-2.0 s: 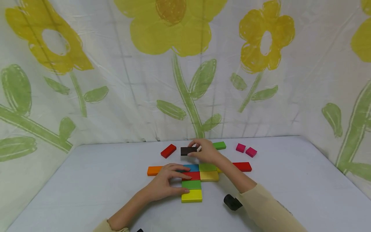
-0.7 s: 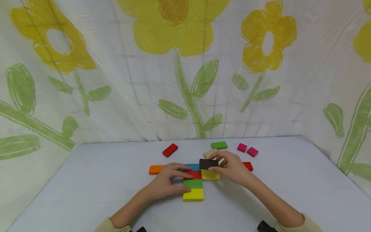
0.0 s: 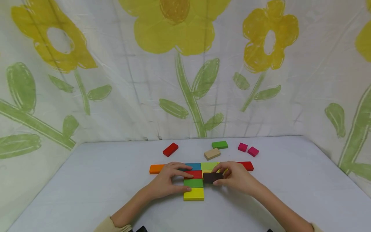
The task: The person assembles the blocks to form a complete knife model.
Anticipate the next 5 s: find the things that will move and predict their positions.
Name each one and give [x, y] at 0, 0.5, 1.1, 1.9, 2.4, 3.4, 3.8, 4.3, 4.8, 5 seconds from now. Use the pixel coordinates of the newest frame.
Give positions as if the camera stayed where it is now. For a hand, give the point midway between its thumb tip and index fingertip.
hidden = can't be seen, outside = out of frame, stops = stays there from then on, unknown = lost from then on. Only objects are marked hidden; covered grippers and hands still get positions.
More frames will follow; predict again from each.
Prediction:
right hand: [211, 179] [211, 182] [212, 184] [213, 184] [213, 184] [218, 171] [219, 156] [218, 144] stops

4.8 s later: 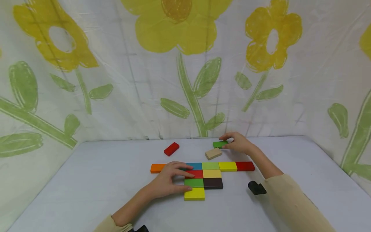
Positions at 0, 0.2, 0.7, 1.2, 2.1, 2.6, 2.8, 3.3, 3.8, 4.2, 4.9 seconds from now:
green block: [221, 144] [221, 144] [221, 145] [222, 145] [221, 148] [219, 160] [219, 167] [216, 182] [214, 189] [215, 190] [215, 193]
right hand: [218, 144] [218, 144] [219, 145] [219, 145] [219, 150] [217, 162] [217, 168] [214, 183] [212, 189] [212, 191] [211, 194]

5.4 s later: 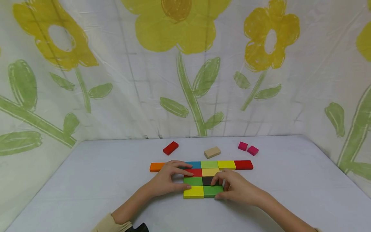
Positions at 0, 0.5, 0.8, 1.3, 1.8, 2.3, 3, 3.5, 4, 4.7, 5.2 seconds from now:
beige wooden block: [212, 152] [212, 152] [212, 152] [212, 152] [212, 152] [212, 152] [212, 152] [212, 152] [214, 150] [220, 157] [226, 164]
right hand: [211, 192] [212, 191] [213, 187] [215, 174] [213, 159] [212, 152] [209, 153] [208, 152] [210, 151] [216, 159] [222, 164]

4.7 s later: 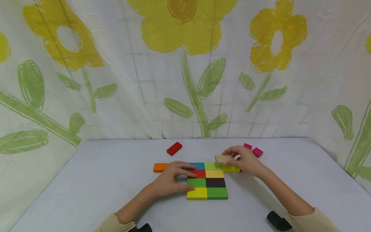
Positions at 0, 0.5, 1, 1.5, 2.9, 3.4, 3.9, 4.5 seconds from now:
beige wooden block: [224, 159] [230, 166] [232, 168] [232, 171] [232, 174] stops
right hand: [220, 160] [226, 166] [229, 168] [229, 172] [229, 175] [229, 175] [230, 174] [228, 167]

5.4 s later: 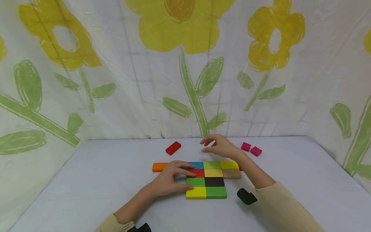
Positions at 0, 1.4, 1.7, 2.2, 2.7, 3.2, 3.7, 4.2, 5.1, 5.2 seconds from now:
red block: [173, 148] [173, 148] [174, 148] [177, 149] [177, 149] [181, 147] [189, 145] [199, 146] [213, 158] [215, 160]
right hand: [199, 148] [175, 146] [176, 146] [177, 148] [174, 150] [178, 147] [186, 145] [196, 146] [211, 159] [213, 161]

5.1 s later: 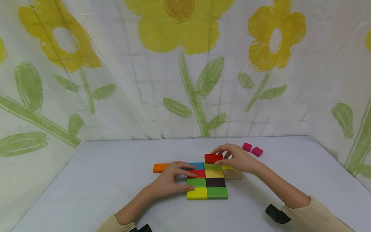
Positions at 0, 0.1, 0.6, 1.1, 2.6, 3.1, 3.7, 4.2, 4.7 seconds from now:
red block: [214, 159] [216, 160] [228, 169] [235, 175] [235, 182] stops
right hand: [211, 160] [213, 162] [226, 170] [234, 176] [231, 183] [233, 182] [236, 166] [244, 147] [254, 145]

